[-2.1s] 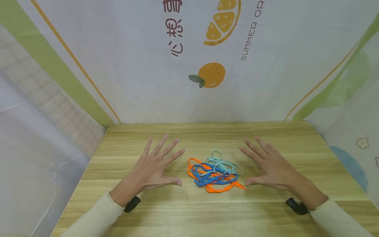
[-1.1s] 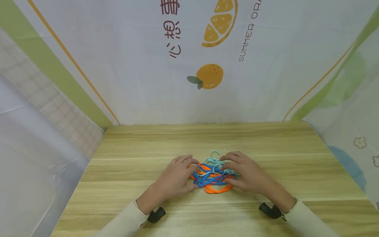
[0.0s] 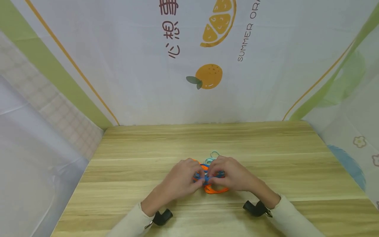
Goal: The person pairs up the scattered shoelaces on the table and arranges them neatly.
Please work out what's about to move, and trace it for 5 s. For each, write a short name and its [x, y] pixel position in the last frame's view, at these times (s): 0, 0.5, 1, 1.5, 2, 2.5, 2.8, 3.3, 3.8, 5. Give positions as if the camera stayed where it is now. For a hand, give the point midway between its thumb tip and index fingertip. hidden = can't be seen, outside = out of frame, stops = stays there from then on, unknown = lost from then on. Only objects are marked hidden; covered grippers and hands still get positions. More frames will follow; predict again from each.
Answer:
blue shoelace: [206, 178] [208, 171] [212, 162] [219, 156] [226, 151] [224, 148] [219, 146] [214, 143] [214, 136] [210, 135]
left hand: [200, 180] [197, 173] [191, 170] [186, 170] [177, 168] [159, 162] [150, 156] [144, 146] [145, 138] [146, 137]
right hand: [207, 182] [217, 172] [230, 161] [249, 149] [271, 141] [285, 143] [283, 144] [279, 142] [278, 135] [267, 133]

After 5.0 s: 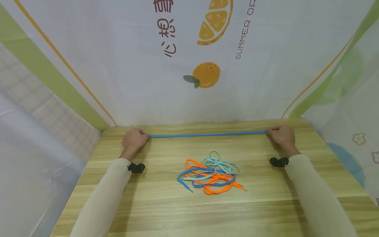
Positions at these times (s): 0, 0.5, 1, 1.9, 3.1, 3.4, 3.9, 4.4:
blue shoelace: [220, 185] [220, 185] [220, 185] [220, 185] [192, 170] [192, 170] [193, 171] [198, 171]
left hand: [144, 138] [143, 138] [138, 139] [170, 146] [181, 175] stops
right hand: [267, 131] [266, 133] [269, 132] [248, 135] [195, 188] [196, 189] [198, 186] [206, 178]

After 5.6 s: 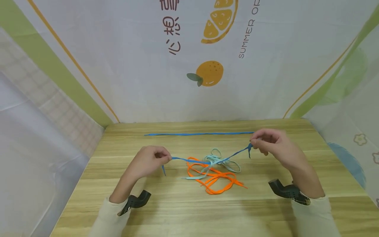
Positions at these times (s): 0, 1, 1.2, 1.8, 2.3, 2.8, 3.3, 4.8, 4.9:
blue shoelace: [210, 163] [208, 166] [207, 167] [217, 155] [217, 160] [214, 157] [218, 159] [221, 147] [221, 147]
left hand: [167, 160] [177, 171] [187, 164] [218, 161] [208, 171] [190, 169] [178, 167] [151, 151] [149, 150]
right hand: [250, 143] [244, 142] [234, 141] [222, 134] [248, 123] [256, 139] [266, 154] [287, 145] [288, 144]

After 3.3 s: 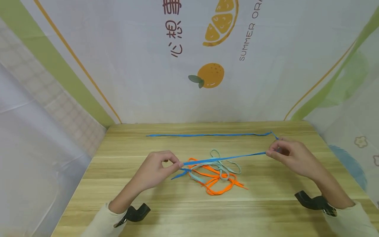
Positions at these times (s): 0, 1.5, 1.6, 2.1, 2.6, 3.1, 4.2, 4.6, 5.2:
blue shoelace: [219, 159] [222, 149] [222, 148] [217, 143] [215, 140] [211, 138] stops
left hand: [179, 167] [153, 152] [151, 151] [144, 143] [143, 139] [144, 138] [144, 138] [141, 138] [148, 137]
right hand: [266, 155] [287, 146] [288, 145] [288, 142] [284, 139] [275, 137] [268, 137] [272, 137] [268, 138]

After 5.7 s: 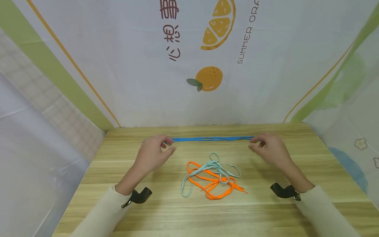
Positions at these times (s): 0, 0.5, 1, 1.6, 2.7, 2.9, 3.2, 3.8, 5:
mint green shoelace: [215, 166] [215, 166] [212, 165] [211, 169] [213, 181] [215, 180] [216, 177] [213, 162] [208, 148]
mint green shoelace: [202, 169] [202, 169] [202, 169] [203, 172] [206, 185] [212, 185] [214, 183] [210, 179] [210, 179]
bunch of orange shoelaces: [216, 182] [216, 182] [216, 182] [216, 183] [218, 195] stops
left hand: [171, 147] [191, 164] [195, 171] [196, 178] [204, 188] [209, 185] [207, 180] [192, 163] [161, 148]
right hand: [247, 146] [221, 162] [213, 166] [214, 172] [216, 188] [215, 187] [217, 182] [228, 167] [249, 151]

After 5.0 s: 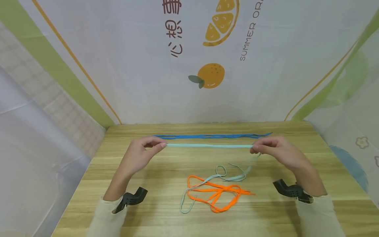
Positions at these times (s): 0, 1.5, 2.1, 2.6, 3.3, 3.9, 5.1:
left hand: [162, 145] [147, 142] [144, 145] [142, 143] [139, 148] [142, 150] [139, 151]
right hand: [250, 149] [273, 145] [279, 144] [285, 143] [285, 146] [281, 148] [280, 149]

